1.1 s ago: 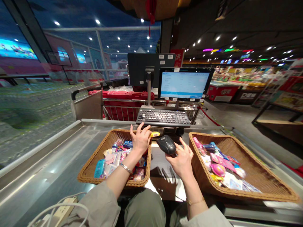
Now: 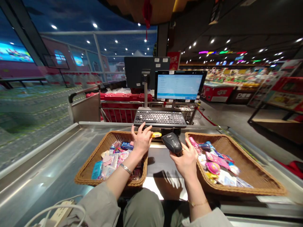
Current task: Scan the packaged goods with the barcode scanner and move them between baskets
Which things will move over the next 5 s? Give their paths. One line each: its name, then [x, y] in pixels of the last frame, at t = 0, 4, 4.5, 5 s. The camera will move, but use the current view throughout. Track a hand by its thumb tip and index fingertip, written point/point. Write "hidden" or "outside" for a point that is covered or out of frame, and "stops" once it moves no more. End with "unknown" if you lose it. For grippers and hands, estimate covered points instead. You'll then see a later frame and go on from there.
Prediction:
black barcode scanner: [172, 143] [199, 142] [182, 141] [178, 141]
small yellow candy packet: [156, 135] [214, 177] stops
left hand: [152, 136]/[153, 135] [158, 144]/[160, 136] [131, 147]/[134, 141] [126, 157]/[128, 154]
right hand: [171, 151]/[173, 147] [192, 147]/[195, 148] [177, 146]/[181, 146] [173, 146]/[178, 145]

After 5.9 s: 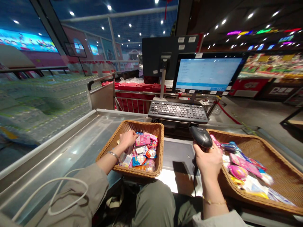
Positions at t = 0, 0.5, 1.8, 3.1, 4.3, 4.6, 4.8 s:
black barcode scanner: [201, 137] hidden [204, 138] [198, 140] [198, 140] [205, 140] [212, 141]
flat pink candy packet: [143, 140] [147, 144] [153, 132] [178, 128] [181, 127] [185, 128] [190, 129]
left hand: [138, 134]/[136, 136] [144, 151]/[144, 139] [146, 135]/[149, 127] [171, 134]/[172, 121] [174, 133]/[175, 121] [177, 134]/[179, 121] [181, 135]/[182, 121]

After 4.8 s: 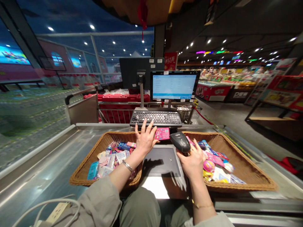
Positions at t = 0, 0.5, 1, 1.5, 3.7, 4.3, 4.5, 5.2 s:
black barcode scanner: [180, 142] [198, 143] [218, 146] [241, 153] [196, 141] [177, 140] [174, 140] [165, 140]
flat pink candy packet: [162, 134] [173, 134] [185, 138] [196, 144] [221, 171] stops
left hand: [158, 140]/[158, 127] [169, 141]/[169, 128] [181, 144]/[181, 130] [191, 147]/[194, 135] [154, 148]/[154, 136] [134, 149]/[135, 140] [134, 153]/[136, 145] [137, 170]/[137, 158]
right hand: [178, 150]/[180, 145] [194, 149]/[196, 150] [211, 151]/[215, 155] [231, 156]/[237, 156] [191, 147]/[194, 149] [173, 146]/[178, 144] [169, 146]/[174, 147] [162, 147]/[166, 146]

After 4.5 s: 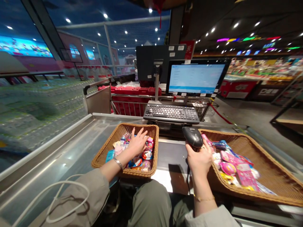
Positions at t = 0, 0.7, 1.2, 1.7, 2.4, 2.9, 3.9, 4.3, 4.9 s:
black barcode scanner: [193, 137] [183, 136] [180, 137] [179, 136] [174, 138] [170, 140] [172, 140] [177, 140] [200, 141]
blue and white candy egg: [147, 154] [148, 154] [148, 141] [140, 145] [148, 133] [155, 129] [161, 129] [165, 129] [179, 131]
left hand: [148, 145]/[149, 138] [149, 161]/[149, 151] [149, 146]/[149, 137] [142, 147]/[141, 141] [145, 137]/[147, 129] [151, 134]/[154, 125] [158, 133]/[161, 124] [160, 132]/[163, 124] [175, 135]/[178, 126]
right hand: [188, 143]/[192, 144] [179, 143]/[183, 143] [177, 143]/[181, 143] [175, 142]/[178, 143] [173, 145]/[175, 142] [170, 148]/[170, 143] [174, 149]/[173, 145] [177, 149]/[177, 143] [197, 149]/[201, 142]

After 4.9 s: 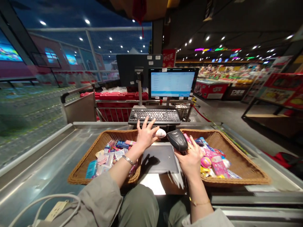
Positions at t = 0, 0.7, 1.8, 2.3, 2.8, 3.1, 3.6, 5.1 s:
black barcode scanner: [178, 141] [213, 143] hidden hidden hidden [156, 132] [147, 133] [148, 137]
blue and white candy egg: [161, 133] [185, 138] [204, 172] stops
pink candy tube: [131, 143] [131, 143] [131, 143] [131, 143] [131, 143] [131, 143] [134, 144] [134, 134]
left hand: [158, 137]/[160, 128] [183, 144]/[185, 133] [208, 156]/[206, 144] [187, 148]/[186, 135] [147, 140]/[147, 132] [132, 141]/[134, 134] [130, 145]/[130, 143] [130, 137]/[129, 132]
right hand: [176, 148]/[179, 142] [207, 149]/[211, 149] unknown

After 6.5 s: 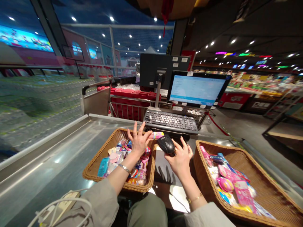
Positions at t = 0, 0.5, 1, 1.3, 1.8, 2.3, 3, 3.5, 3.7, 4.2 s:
black barcode scanner: [166, 144] [167, 145] [166, 146] [165, 146] [171, 144] [185, 145] [237, 155] [270, 167] [272, 169] [247, 158]
pink candy tube: [157, 135] [157, 135] [157, 135] [157, 135] [159, 136] [171, 137] [212, 147] [235, 164] stops
left hand: [151, 138]/[151, 133] [152, 138]/[152, 133] [151, 138]/[151, 132] [151, 138]/[151, 132] [153, 138]/[154, 132] [164, 140]/[165, 133] [202, 149]/[203, 141] [226, 164]/[226, 157] [237, 172]/[232, 157] [211, 160]/[206, 145]
right hand: [167, 153]/[167, 151] [168, 152]/[167, 150] [168, 153]/[167, 149] [167, 154]/[166, 149] [172, 152]/[173, 148] [184, 153]/[185, 152] [233, 160]/[232, 159] [264, 173]/[265, 173] [267, 175]/[270, 174] [243, 165]/[242, 165]

